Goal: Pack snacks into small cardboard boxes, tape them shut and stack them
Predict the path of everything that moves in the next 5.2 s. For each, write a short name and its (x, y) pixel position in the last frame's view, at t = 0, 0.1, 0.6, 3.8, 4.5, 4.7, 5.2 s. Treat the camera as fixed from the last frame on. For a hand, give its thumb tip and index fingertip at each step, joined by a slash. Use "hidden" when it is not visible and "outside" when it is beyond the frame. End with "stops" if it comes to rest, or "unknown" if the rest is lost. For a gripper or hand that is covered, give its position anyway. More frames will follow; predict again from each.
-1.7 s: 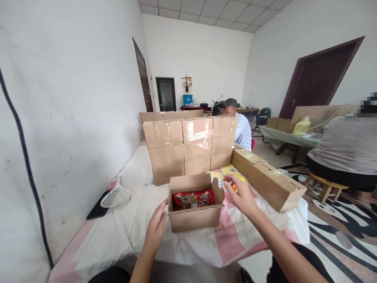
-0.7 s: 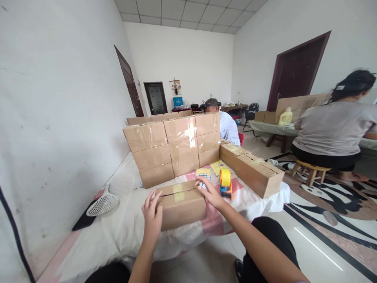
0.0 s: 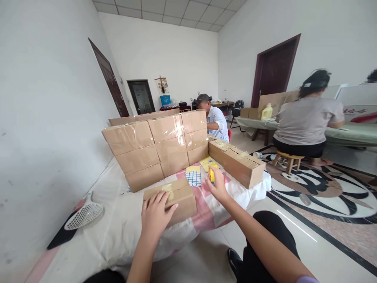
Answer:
small cardboard box with yellow tape patch: (172, 202) (172, 202) (172, 201) (160, 196) stops
tape dispenser with yellow tape roll: (212, 175) (214, 178) (211, 179) (229, 181) (209, 180) stops
left hand: (174, 203)/(171, 193) (174, 204)/(171, 193) (173, 201)/(171, 193) (184, 201)/(179, 207) (177, 189)/(176, 195) (182, 194)/(181, 199) (178, 206)/(178, 204)
right hand: (207, 178)/(208, 167) (218, 172)/(222, 164) (210, 176)/(211, 175) (233, 163)/(228, 173) (203, 174)/(207, 169) (185, 192)/(186, 185) (191, 217)/(188, 221)

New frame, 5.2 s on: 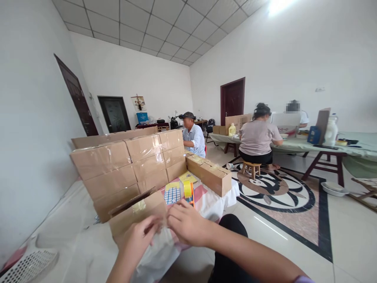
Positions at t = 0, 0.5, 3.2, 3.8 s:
small cardboard box with yellow tape patch: (137, 216) (136, 219) (235, 189) (232, 187)
left hand: (157, 222)/(158, 221) (139, 216)/(138, 205) unknown
right hand: (170, 226)/(167, 230) (152, 199)/(156, 201) (243, 199)/(249, 186) (240, 194)/(245, 182)

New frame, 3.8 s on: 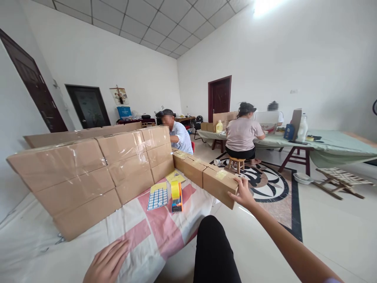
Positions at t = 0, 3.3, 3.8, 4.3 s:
small cardboard box with yellow tape patch: (221, 186) (206, 176) stops
small cardboard box with printed flaps and clear tape: hidden hidden (106, 233) (97, 223)
white Super Meal snack packet: hidden hidden (26, 224) outside

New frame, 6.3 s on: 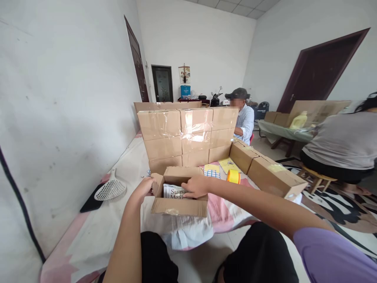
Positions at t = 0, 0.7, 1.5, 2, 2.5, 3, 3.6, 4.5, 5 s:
tape dispenser with yellow tape roll: (233, 178) (233, 178) (233, 178) (233, 178) (234, 181) (233, 187) (235, 189) (243, 186) (243, 184)
small cardboard box with printed flaps and clear tape: (179, 194) (186, 198) (187, 198) (190, 199) (193, 199) (195, 197) (188, 196) stops
white Super Meal snack packet: (176, 193) (186, 193) (186, 193) hidden hidden hidden hidden hidden hidden
left hand: (157, 182)/(158, 182) (171, 179)/(172, 178) (177, 183)/(179, 176) (187, 184)/(188, 178) (200, 201)/(195, 180) (197, 193)/(195, 182) (234, 193)/(230, 200) (254, 200)/(246, 208) (245, 207)/(241, 211)
right hand: (183, 197)/(185, 190) (207, 175)/(204, 170) (208, 212)/(204, 199) (211, 189)/(211, 187) (231, 178)/(236, 173) (232, 182)/(233, 181) (249, 183)/(237, 182) (258, 175)/(246, 176) (258, 174)/(246, 176)

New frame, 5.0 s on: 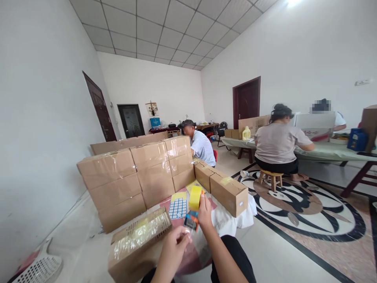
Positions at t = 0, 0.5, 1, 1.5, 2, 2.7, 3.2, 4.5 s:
tape dispenser with yellow tape roll: (194, 207) (185, 211) (185, 219) (201, 198) (193, 203) stops
left hand: (191, 233)/(190, 239) (178, 244)/(180, 250) (178, 254)/(179, 263) (167, 249)/(169, 255) (163, 246)/(163, 247) (123, 264)/(121, 270) (146, 244)/(148, 224) (145, 243)/(151, 227)
right hand: (202, 193)/(196, 198) (191, 195)/(188, 201) (186, 202)/(186, 205) (203, 183)/(202, 189) (182, 202)/(187, 195) (165, 216)/(168, 224) (150, 223)/(153, 222) (153, 220)/(155, 219)

